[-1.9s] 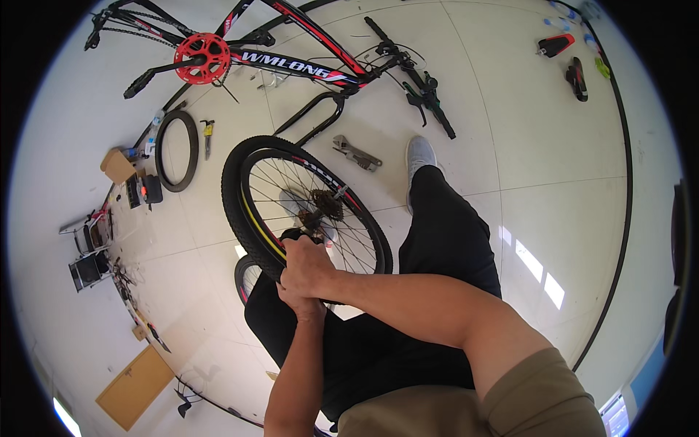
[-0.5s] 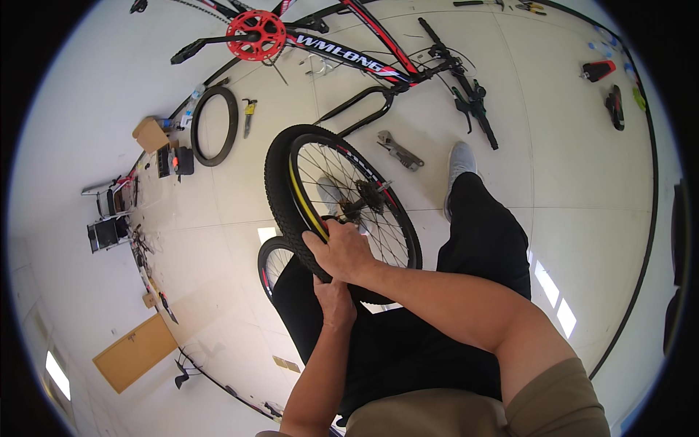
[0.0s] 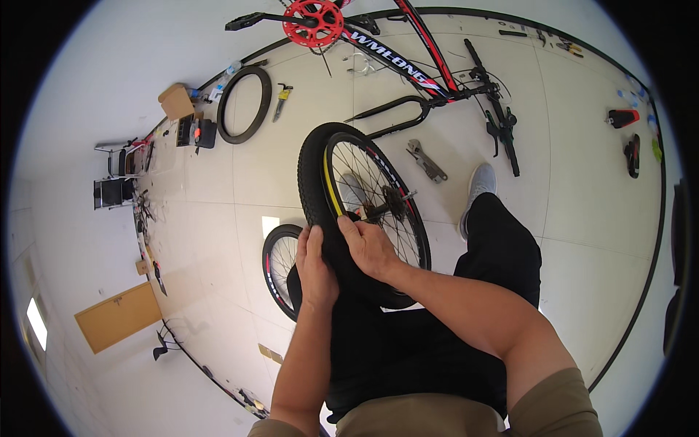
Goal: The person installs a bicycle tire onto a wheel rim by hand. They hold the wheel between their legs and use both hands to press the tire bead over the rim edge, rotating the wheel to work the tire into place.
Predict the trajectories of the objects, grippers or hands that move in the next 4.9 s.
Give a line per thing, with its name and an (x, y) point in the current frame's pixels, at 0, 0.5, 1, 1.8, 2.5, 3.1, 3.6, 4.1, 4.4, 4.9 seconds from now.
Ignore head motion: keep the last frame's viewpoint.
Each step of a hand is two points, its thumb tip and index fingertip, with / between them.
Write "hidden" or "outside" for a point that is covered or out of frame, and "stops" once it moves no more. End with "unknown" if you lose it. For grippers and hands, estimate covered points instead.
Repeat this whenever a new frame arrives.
left hand: (316, 228)/(322, 219) (328, 219)/(324, 219) (319, 201)/(319, 203) (302, 180)/(300, 181) (294, 178)/(304, 182) (304, 192)/(312, 195) (301, 198)/(309, 202) (299, 194)/(308, 198) (310, 202)/(311, 204) (343, 215)/(343, 212)
right hand: (342, 217)/(348, 243) (337, 230)/(342, 246) (336, 236)/(343, 233) (333, 240)/(338, 239) (332, 230)/(342, 239) (330, 230)/(350, 244) (330, 248)/(349, 249) (331, 238)/(343, 249) (332, 246)/(346, 254) (353, 252)/(368, 257)

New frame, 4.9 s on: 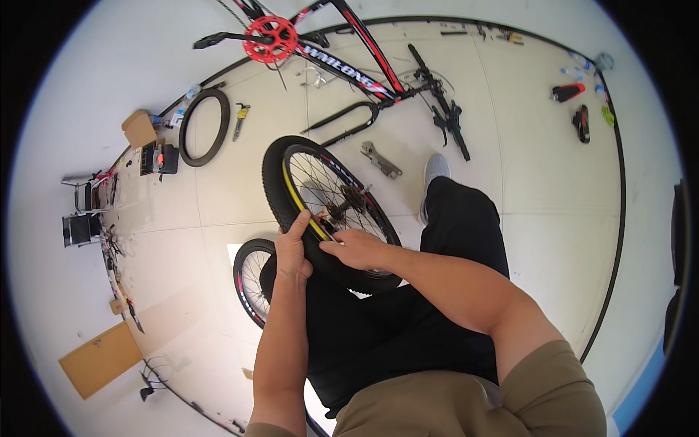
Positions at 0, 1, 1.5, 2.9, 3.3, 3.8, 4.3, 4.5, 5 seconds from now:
rear bicycle wheel with black tire and yellow rim strip: (331, 209) (317, 210) (317, 211) (328, 216) (328, 215) (328, 216) (329, 215) (329, 215) (323, 208)
left hand: (307, 212)/(306, 211) (319, 207)/(316, 202) (318, 213)/(312, 206) (312, 212)/(308, 204) (310, 211)/(307, 203) (310, 212)/(306, 205) (308, 212)/(307, 205) (309, 211)/(307, 205) (333, 224)/(307, 219)
right hand: (321, 246)/(336, 252) (352, 274)/(352, 230) (348, 275)/(349, 229) (346, 278)/(342, 230) (344, 277)/(341, 230) (343, 278)/(340, 231) (343, 278)/(340, 231) (343, 278)/(340, 231) (350, 276)/(345, 230)

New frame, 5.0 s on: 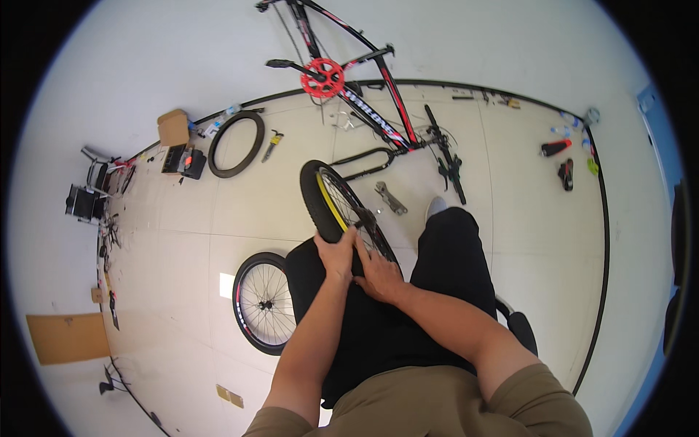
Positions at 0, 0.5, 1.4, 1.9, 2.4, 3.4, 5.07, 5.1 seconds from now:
left hand: (352, 228)/(328, 225) (365, 227)/(357, 228) (372, 237)/(350, 231) (372, 238)/(350, 230) stops
right hand: (358, 281)/(361, 237) (371, 273)/(376, 230) (373, 274)/(380, 234) (373, 272)/(379, 237) (375, 271)/(378, 237) (380, 267)/(386, 231) stops

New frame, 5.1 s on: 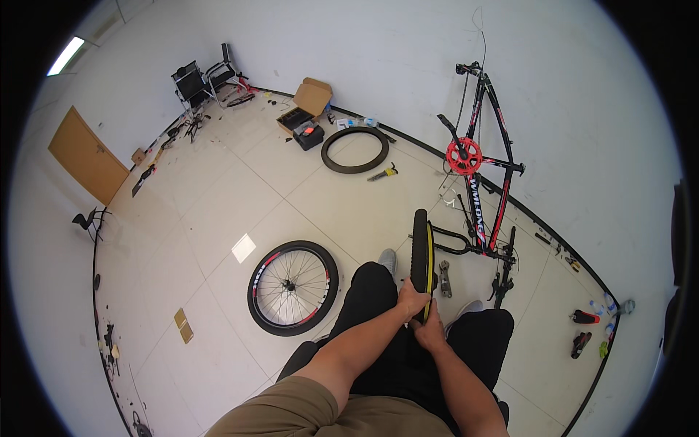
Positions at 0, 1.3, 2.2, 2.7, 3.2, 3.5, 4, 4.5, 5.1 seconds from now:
left hand: (428, 295)/(416, 279) (430, 294)/(418, 280) (431, 287)/(421, 280) (427, 291)/(421, 280) (413, 286)/(410, 276) (410, 285)/(406, 276) (412, 287)/(407, 277) (415, 286)/(410, 277) (418, 279)/(408, 275)
right hand: (410, 321)/(434, 297) (414, 321)/(438, 289) (414, 321)/(438, 290) (412, 322)/(436, 290) (399, 318)/(423, 287) stops

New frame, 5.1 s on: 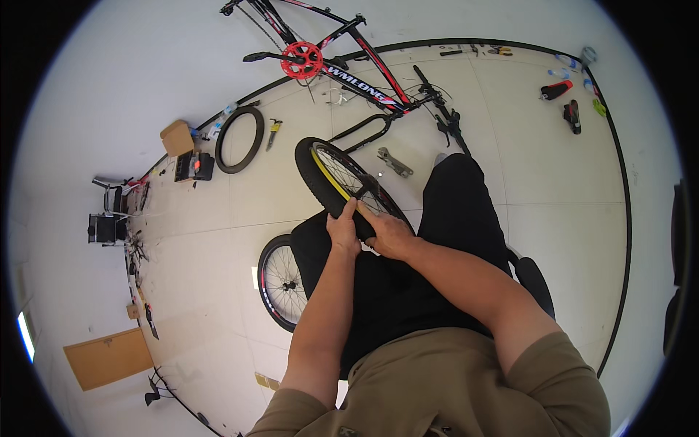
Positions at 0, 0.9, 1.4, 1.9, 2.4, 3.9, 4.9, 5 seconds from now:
left hand: (353, 198)/(345, 200) (382, 213)/(370, 201) (380, 219)/(375, 207) (377, 214)/(369, 203) (378, 218)/(376, 206) (379, 216)/(377, 200) (370, 219)/(367, 201) (371, 220)/(367, 202)
right hand: (369, 243)/(360, 201) (367, 211)/(358, 169) (357, 202)/(357, 186) (362, 188)/(365, 189) (367, 185)/(371, 186) (364, 181)/(368, 184) (361, 190)/(362, 194) (363, 195)/(363, 198)

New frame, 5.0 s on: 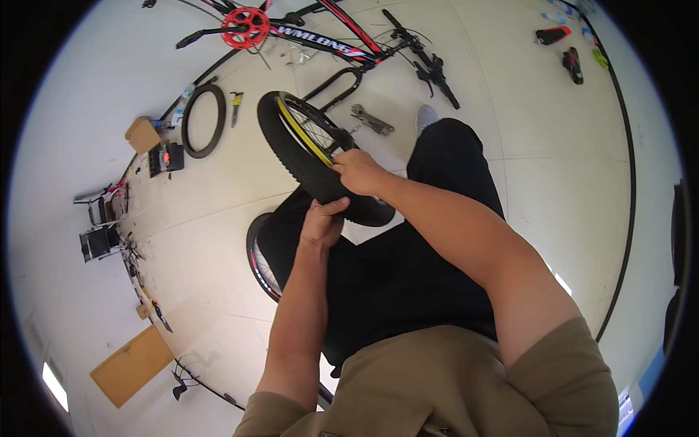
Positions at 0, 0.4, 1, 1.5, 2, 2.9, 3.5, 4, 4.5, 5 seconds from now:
rear bicycle wheel with black tire and yellow rim strip: (320, 156) (320, 160) (321, 157) (320, 163) (320, 166) (316, 164) (313, 154) (308, 166) (311, 159) (312, 154)
left hand: (348, 200)/(341, 178) (354, 202)/(348, 184) (335, 193)/(328, 183) (313, 172)/(317, 171) (299, 164)/(317, 163) (304, 168)/(319, 169) (316, 163)/(327, 163) (277, 146)/(304, 144) (301, 146)/(308, 148) (311, 158)/(319, 156)
right hand: (336, 172)/(336, 173) (337, 176)/(339, 179) (343, 179)/(348, 183) (337, 191)/(341, 194) (335, 194)/(339, 197) (354, 212)/(347, 202) (358, 221)/(352, 186) (368, 226)/(358, 184) (373, 222)/(364, 180) (372, 228)/(367, 194)

